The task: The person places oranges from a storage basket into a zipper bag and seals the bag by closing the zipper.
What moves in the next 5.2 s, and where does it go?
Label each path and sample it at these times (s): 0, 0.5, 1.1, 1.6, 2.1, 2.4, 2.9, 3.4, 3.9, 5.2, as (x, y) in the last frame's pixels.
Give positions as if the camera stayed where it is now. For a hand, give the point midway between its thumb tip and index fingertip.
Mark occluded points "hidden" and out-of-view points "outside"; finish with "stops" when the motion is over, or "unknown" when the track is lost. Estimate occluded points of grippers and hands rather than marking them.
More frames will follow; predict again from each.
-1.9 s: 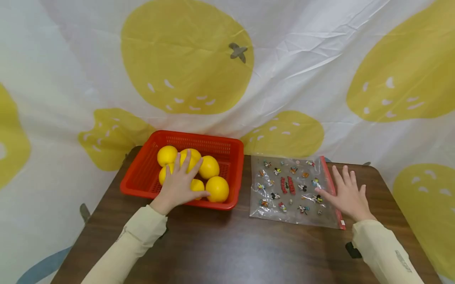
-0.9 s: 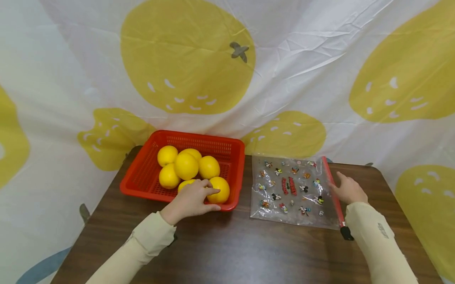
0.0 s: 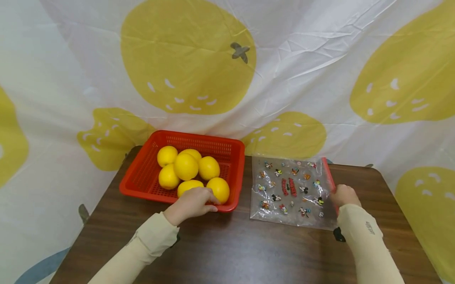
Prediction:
clear zipper bag with cartoon print: (294, 192) (294, 192) (298, 191) (302, 188) (304, 184) (307, 182) (312, 182) (297, 178) (293, 193) (280, 185)
left hand: (222, 204) (224, 206) (224, 205) (224, 205) (224, 205) (224, 205) (224, 205) (224, 206) (235, 187) (264, 148)
right hand: (331, 193) (332, 193) (334, 183) (337, 176) (337, 169) (338, 160) (338, 150) (327, 148) (315, 151) (302, 162)

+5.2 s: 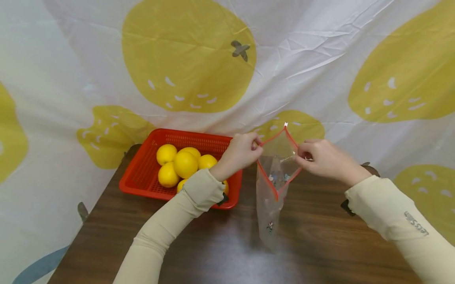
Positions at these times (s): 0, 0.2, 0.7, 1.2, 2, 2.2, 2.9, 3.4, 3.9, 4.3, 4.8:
clear zipper bag with cartoon print: (275, 181) (276, 181) (288, 177) (288, 173) (285, 185) (287, 186) (293, 201) (296, 203) stops
left hand: (261, 146) (260, 145) (248, 148) (254, 152) (256, 166) (258, 170) (244, 166) (228, 182) (227, 186) stops
right hand: (298, 159) (298, 161) (316, 157) (306, 156) (306, 164) (300, 164) (287, 169) (284, 172) stops

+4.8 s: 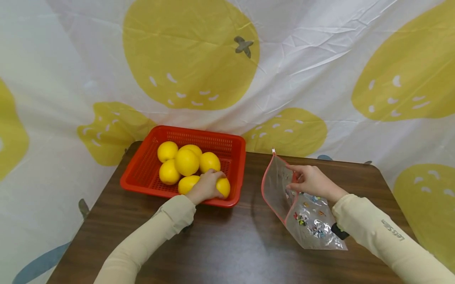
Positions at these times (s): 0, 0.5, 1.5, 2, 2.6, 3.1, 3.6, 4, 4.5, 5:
clear zipper bag with cartoon print: (299, 204) (301, 205) (301, 206) (303, 206) (300, 201) (300, 200) (293, 190) (298, 182) stops
yellow orange: (220, 187) (220, 182) (259, 171) (275, 179) (270, 185) (267, 187) (301, 197) (317, 197) stops
left hand: (228, 184) (228, 178) (262, 166) (277, 172) (273, 181) (271, 182) (264, 172) (241, 165) (210, 168) (205, 181)
right hand: (285, 174) (286, 174) (286, 174) (288, 171) (290, 166) (291, 166) (293, 159) (299, 153) stops

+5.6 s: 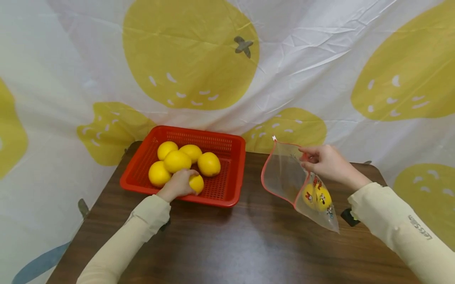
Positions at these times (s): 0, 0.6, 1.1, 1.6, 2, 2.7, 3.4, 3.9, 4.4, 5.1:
yellow orange: (193, 184) (194, 185) (195, 185) (195, 185) (198, 179) (219, 169) (253, 168) (278, 170) (278, 179) (276, 184)
left hand: (203, 182) (204, 182) (204, 181) (205, 181) (207, 175) (224, 168) (257, 165) (280, 165) (281, 175) (280, 174)

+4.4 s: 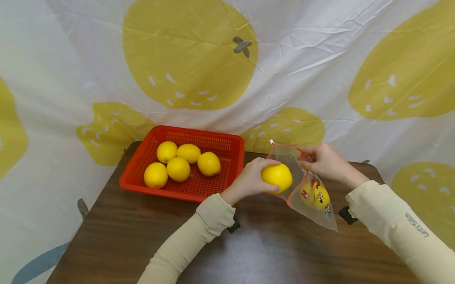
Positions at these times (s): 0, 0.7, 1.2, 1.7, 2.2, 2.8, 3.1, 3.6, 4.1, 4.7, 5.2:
yellow orange: (277, 177) (275, 182) (294, 192) stops
left hand: (279, 174) (279, 173) (258, 161) (210, 156) (190, 155) (189, 160) (190, 163) (191, 165) (194, 167) stops

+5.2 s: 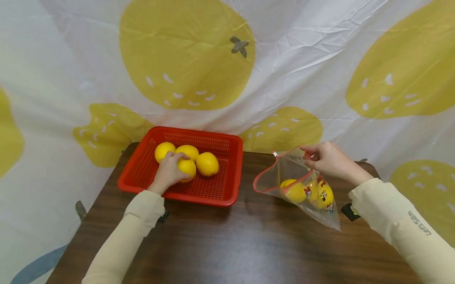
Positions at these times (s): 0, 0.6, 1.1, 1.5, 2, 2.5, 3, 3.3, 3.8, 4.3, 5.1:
yellow orange: (293, 191) (293, 191) (293, 191) (293, 191) (293, 191) (295, 192) (296, 193) (298, 183) (301, 168) stops
yellow orange: (185, 170) (206, 164) (228, 167) (247, 169) (268, 174) (277, 178) (283, 178) (292, 198) (292, 184) stops
yellow orange: (153, 175) (153, 175) (153, 175) (153, 175) (153, 175) (153, 175) (153, 175) (153, 175) (153, 175) (153, 175) (178, 176)
left hand: (195, 166) (214, 164) (235, 166) (252, 168) (272, 171) (280, 174) (286, 175) (290, 176) (263, 163) (205, 153) (187, 167)
right hand: (300, 155) (300, 155) (299, 155) (298, 155) (298, 155) (299, 153) (298, 153) (299, 152) (307, 146) stops

